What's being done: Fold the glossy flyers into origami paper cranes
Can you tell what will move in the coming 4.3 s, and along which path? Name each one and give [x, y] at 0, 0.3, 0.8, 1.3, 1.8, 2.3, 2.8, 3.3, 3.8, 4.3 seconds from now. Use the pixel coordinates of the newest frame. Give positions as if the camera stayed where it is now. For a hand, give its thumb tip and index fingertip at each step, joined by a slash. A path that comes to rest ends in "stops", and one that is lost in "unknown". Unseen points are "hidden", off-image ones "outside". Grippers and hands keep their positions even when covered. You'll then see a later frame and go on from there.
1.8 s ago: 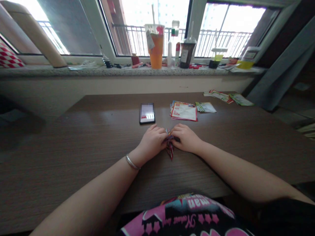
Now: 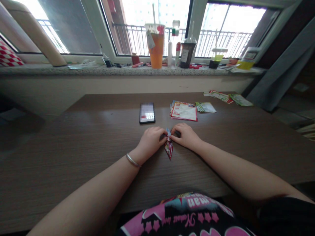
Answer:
folded red and white glossy flyer: [169, 145] [169, 144] [169, 144] [170, 144] [173, 145] [173, 144] [171, 140] stops
left hand: [166, 138]/[167, 136] [166, 138]/[166, 137] [167, 138]/[167, 136] [167, 139]/[170, 129] [169, 141]/[169, 133] [170, 142]/[167, 136] [170, 143]/[167, 137] [168, 140]/[168, 138] [167, 138]/[168, 138] [166, 139]/[168, 141]
right hand: [170, 137]/[173, 136] [170, 137]/[173, 136] [171, 139]/[173, 135] [171, 139]/[173, 135] [172, 136]/[172, 136] [172, 139]/[171, 138] [172, 141]/[172, 141] [173, 140]/[173, 138] [173, 139]/[173, 138] [172, 144]/[174, 139]

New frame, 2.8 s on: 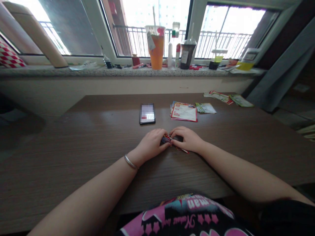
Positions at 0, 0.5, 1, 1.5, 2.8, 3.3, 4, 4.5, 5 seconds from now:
left hand: [170, 144]/[167, 138] [168, 141]/[168, 139] [167, 139]/[168, 139] [166, 140]/[168, 142] [168, 140]/[166, 141] [167, 140]/[167, 138] [163, 140]/[165, 138] [163, 140]/[166, 139] [166, 142]/[166, 140]

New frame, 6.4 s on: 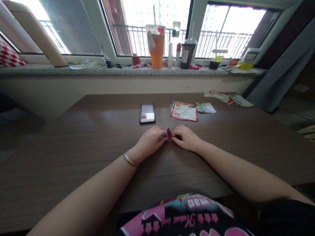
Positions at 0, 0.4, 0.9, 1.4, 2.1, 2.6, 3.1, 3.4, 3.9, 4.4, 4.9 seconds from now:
left hand: [167, 139]/[167, 139] [166, 138]/[165, 138] [166, 138]/[164, 138] [167, 138]/[164, 133] [167, 137]/[165, 133] [166, 137]/[167, 135] [167, 137]/[167, 134] [167, 136]/[167, 135] [167, 137]/[168, 136] [167, 137]/[167, 136] [167, 136]/[169, 131]
right hand: [172, 139]/[173, 141] [171, 137]/[173, 140] [170, 137]/[172, 138] [170, 137]/[173, 137] [169, 137]/[167, 135] [170, 136]/[166, 135] [170, 136]/[167, 135] [169, 136]/[169, 132] [169, 136]/[170, 133] [170, 136]/[171, 134] [171, 140]/[171, 141]

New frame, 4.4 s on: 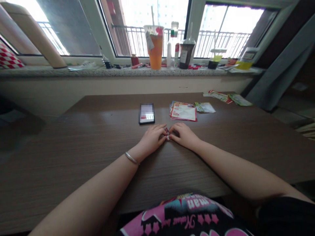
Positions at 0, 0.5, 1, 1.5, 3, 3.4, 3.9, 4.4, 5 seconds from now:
folded red and white glossy flyer: [167, 134] [168, 134] [167, 137] [167, 139] [169, 139] [169, 140] [169, 140] [169, 140] [172, 140]
left hand: [166, 137]/[166, 136] [166, 137]/[168, 132] [162, 137]/[167, 136] [163, 139]/[161, 139] [166, 141]/[165, 139] [165, 140]/[164, 141] [165, 141]/[164, 142] [166, 141]/[166, 142] [170, 142]/[170, 142]
right hand: [169, 136]/[170, 134] [170, 141]/[170, 141] [172, 140]/[170, 141] [172, 143]/[172, 139] [174, 139]/[173, 137] [174, 142]/[174, 140] [174, 141]/[175, 142] stops

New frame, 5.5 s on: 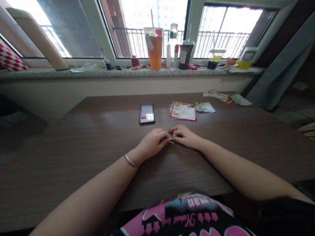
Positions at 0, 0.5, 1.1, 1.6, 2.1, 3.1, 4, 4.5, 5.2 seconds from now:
folded red and white glossy flyer: [170, 141] [170, 140] [169, 140] [169, 140] [169, 138] [166, 138] [167, 134] [167, 136] [168, 134]
left hand: [169, 140]/[168, 142] [168, 139]/[167, 140] [168, 142]/[169, 143] [167, 143]/[168, 141] [167, 140]/[167, 139] [169, 135]/[167, 139] [168, 135]/[167, 137] [165, 133]/[162, 141] [167, 134]/[167, 135]

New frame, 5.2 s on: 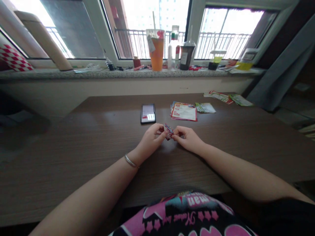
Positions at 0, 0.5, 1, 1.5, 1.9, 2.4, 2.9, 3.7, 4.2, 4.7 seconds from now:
left hand: [167, 132]/[167, 133] [170, 135]/[168, 137] [172, 139]/[168, 139] [168, 136]/[169, 138] [168, 134]/[164, 127] [171, 135]/[169, 133] [171, 136]/[169, 136] [173, 139]/[171, 135] [173, 140]/[171, 140] [173, 141]/[171, 142]
right hand: [172, 137]/[175, 139] [171, 136]/[175, 139] [172, 136]/[173, 135] [172, 136]/[172, 134] [171, 136]/[169, 136] [172, 136]/[172, 134] [171, 138]/[172, 137] [171, 138]/[172, 137] [172, 135]/[173, 132] [173, 134]/[174, 131]

